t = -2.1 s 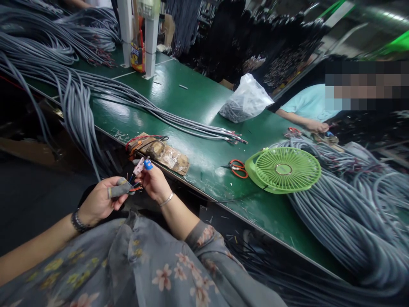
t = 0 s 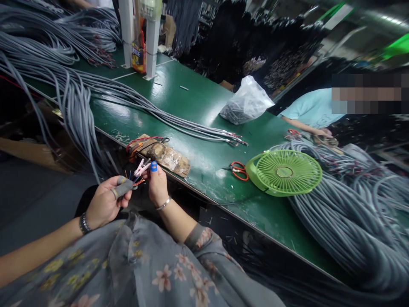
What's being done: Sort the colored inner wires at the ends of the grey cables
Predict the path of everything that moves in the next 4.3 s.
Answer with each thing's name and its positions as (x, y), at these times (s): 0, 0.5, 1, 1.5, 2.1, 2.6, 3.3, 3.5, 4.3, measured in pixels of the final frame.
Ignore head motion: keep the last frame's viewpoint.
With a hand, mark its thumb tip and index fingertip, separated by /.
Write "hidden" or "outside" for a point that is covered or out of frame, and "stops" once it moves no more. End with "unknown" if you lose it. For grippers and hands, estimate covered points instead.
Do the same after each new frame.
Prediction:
grey cable with fanned colored wires: (130, 185) (131, 186) (134, 196) (135, 191) (132, 188) (128, 180) (130, 188) (129, 185) (131, 181)
left hand: (139, 185)/(128, 190) (140, 186)/(128, 192) (144, 203)/(134, 204) (147, 195)/(135, 200) (140, 189)/(127, 197) (132, 182)/(124, 186) (138, 189)/(125, 194) (137, 188)/(126, 192) (138, 184)/(127, 186)
right hand: (147, 154)/(143, 170) (148, 151)/(136, 166) (130, 190)/(139, 192) (135, 185)/(140, 189) (137, 176)/(143, 182) (141, 155)/(136, 169) (149, 153)/(139, 168) (141, 155)/(138, 168) (145, 148)/(133, 163)

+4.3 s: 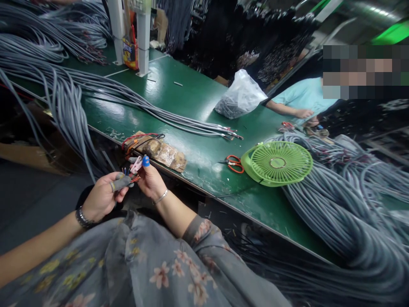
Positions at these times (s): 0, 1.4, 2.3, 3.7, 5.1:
left hand: (135, 181)/(125, 184) (129, 184)/(121, 188) (131, 180)/(122, 187) (138, 189)/(129, 193) (128, 184)/(120, 187)
right hand: (141, 146)/(130, 161) (143, 150)/(132, 165) (138, 148)/(130, 163) (132, 187)/(136, 185) (143, 154)/(137, 171)

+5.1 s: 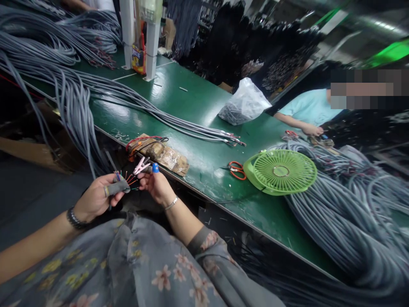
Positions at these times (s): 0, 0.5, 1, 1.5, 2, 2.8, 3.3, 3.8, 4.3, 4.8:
left hand: (130, 184)/(122, 187) (136, 181)/(129, 186) (137, 186)/(127, 189) (139, 184)/(129, 186) (140, 185)/(133, 185) (136, 182)/(127, 184) (137, 182)/(126, 183) (134, 187)/(125, 187) (137, 180)/(128, 181) (134, 182)/(125, 185)
right hand: (146, 156)/(139, 173) (141, 152)/(133, 164) (150, 151)/(136, 167) (145, 155)/(139, 168) (147, 151)/(136, 163) (140, 152)/(136, 167) (141, 151)/(136, 164) (141, 153)/(137, 165) (141, 152)/(135, 164) (148, 151)/(133, 165)

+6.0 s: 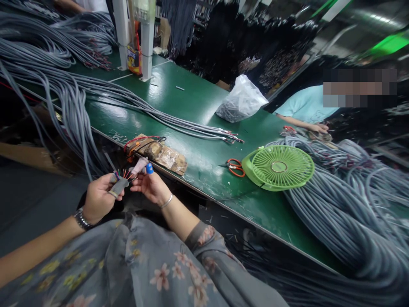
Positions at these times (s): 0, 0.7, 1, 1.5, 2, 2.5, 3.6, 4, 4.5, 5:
left hand: (123, 186)/(123, 186) (127, 186)/(121, 189) (127, 184)/(119, 186) (133, 189)/(125, 194) (122, 180)/(115, 182) (134, 178)/(123, 182) (126, 180)/(123, 183) (128, 179)/(122, 184) (127, 191)/(126, 185) (121, 145)/(120, 143)
right hand: (137, 158)/(132, 173) (127, 181)/(140, 186) (129, 180)/(137, 180) (124, 182)/(136, 186) (143, 157)/(140, 170) (140, 151)/(135, 164) (137, 153)/(135, 167) (140, 151)/(133, 164) (138, 187)/(140, 183) unknown

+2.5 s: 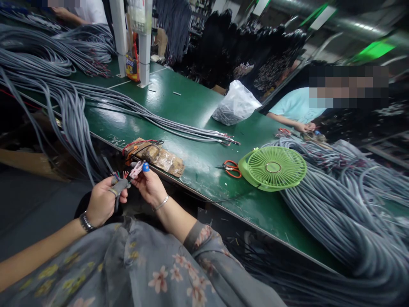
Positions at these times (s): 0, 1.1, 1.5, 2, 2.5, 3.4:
bunch of grey cables: (144, 113) (144, 113) (144, 113) (144, 113) (144, 113) (133, 108)
left hand: (132, 181)/(122, 186) (125, 183)/(122, 187) (127, 182)/(121, 187) (126, 194)/(125, 188) (120, 149)/(119, 147) (126, 113)/(129, 111)
right hand: (139, 154)/(134, 167) (136, 157)/(133, 171) (139, 155)/(132, 167) (136, 190)/(139, 186) unknown

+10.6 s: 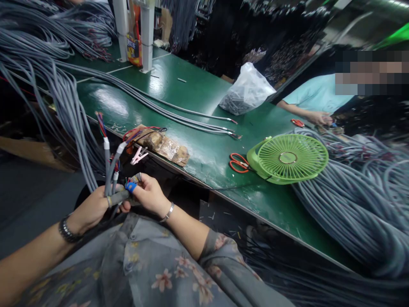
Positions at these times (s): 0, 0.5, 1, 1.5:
bunch of grey cables: (111, 183) (98, 179) (100, 173) (111, 162)
left hand: (135, 198)/(126, 205) (129, 189)/(120, 193) (125, 184)/(117, 189) (124, 176)/(121, 180)
right hand: (115, 183)/(131, 186) (116, 184)/(130, 188) (147, 157)/(140, 175) (141, 145)/(131, 160)

